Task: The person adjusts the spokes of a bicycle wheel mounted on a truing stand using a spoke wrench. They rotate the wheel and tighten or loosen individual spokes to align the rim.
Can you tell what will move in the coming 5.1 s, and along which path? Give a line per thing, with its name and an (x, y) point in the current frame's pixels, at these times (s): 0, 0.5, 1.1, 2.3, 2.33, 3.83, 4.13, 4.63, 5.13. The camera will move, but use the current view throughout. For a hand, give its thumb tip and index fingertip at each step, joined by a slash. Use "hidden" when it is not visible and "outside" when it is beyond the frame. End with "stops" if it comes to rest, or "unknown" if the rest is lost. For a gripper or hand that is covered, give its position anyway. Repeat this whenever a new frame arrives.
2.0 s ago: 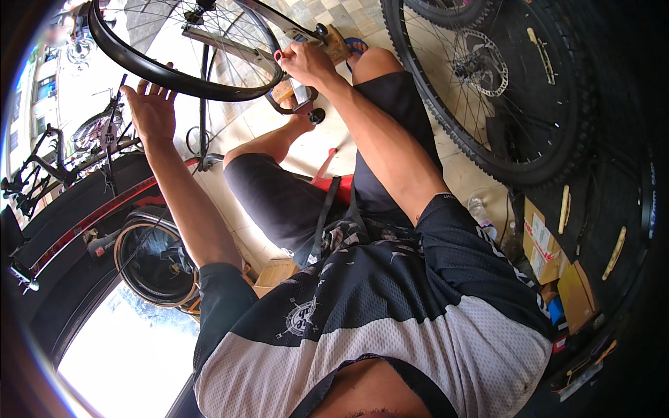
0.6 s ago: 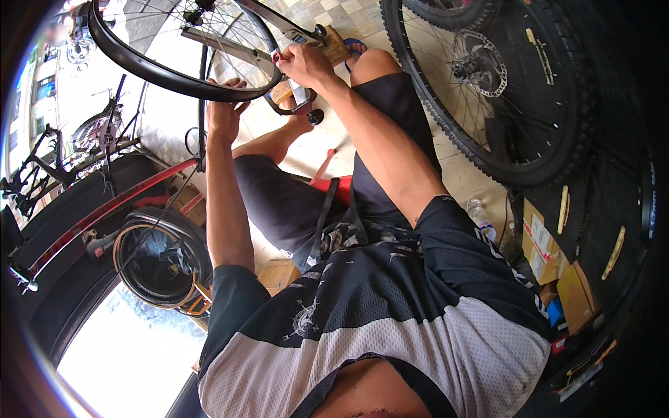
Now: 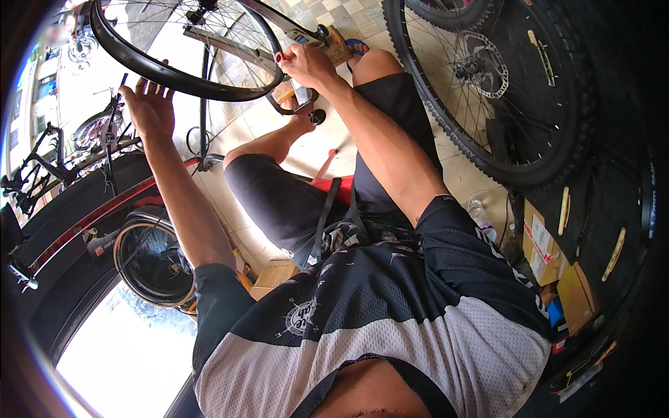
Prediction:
black tireless bicycle wheel: (189, 23) (190, 23) (189, 23) (189, 26) (189, 23) (185, 45) (182, 70) (182, 98) (182, 98)
left hand: (122, 88)/(151, 67) (205, 78)/(227, 85) (173, 77)/(192, 69) (184, 77)/(204, 72) (171, 76)/(194, 69) (243, 113)/(243, 115) (247, 105)/(248, 108) (254, 106)/(256, 111) (254, 105)/(257, 108)
right hand: (281, 64)/(290, 60) (281, 64)/(290, 62) (279, 65)/(288, 63) (279, 65)/(288, 68) (279, 64)/(288, 66) (322, 75)/(329, 75) (320, 97)/(330, 92) (316, 104)/(319, 89) (312, 98)/(316, 88)

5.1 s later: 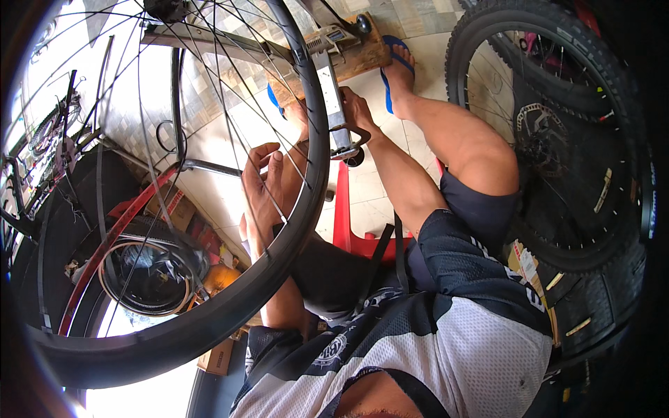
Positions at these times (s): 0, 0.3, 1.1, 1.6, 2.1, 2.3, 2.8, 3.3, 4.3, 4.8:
black tireless bicycle wheel: (157, 141) (158, 144) (150, 98) (154, 26) (156, 16) (156, 17) (158, 25) (157, 28) (158, 15) (158, 23)
left hand: (277, 152)/(276, 148) (277, 152)/(276, 149) (275, 143)/(274, 143) (244, 139)/(249, 127) (225, 126)/(232, 108) (215, 127)/(227, 113) (162, 153)/(189, 139) (62, 183)/(82, 124) (228, 124)/(269, 123) (90, 178)/(113, 130)
right hand: (332, 109)/(337, 94) (334, 101)/(338, 94) (348, 95)/(371, 76) (366, 23)/outside (373, 59)/(382, 34) (371, 61)/(378, 35) (368, 64)/(373, 37) (370, 65)/(374, 37) (364, 62)/(368, 39) (362, 63)/(366, 39)

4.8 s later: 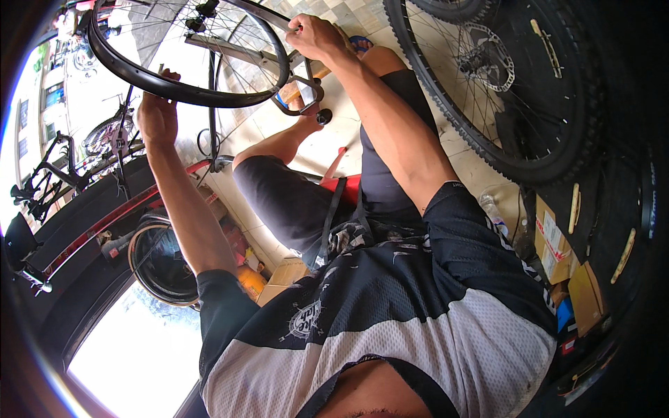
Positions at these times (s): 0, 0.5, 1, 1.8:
black tireless bicycle wheel: (189, 28) (189, 31) (188, 34) (189, 46)
small red spoke wrench: hidden hidden (288, 48) (281, 64)
left hand: (150, 84)/(166, 71) (193, 84)/(212, 82) (248, 80)/(263, 83) (261, 79)/(267, 81)
right hand: (287, 36)/(295, 26) (290, 41)/(298, 28) (291, 56)/(293, 44) (285, 65)/(288, 59)

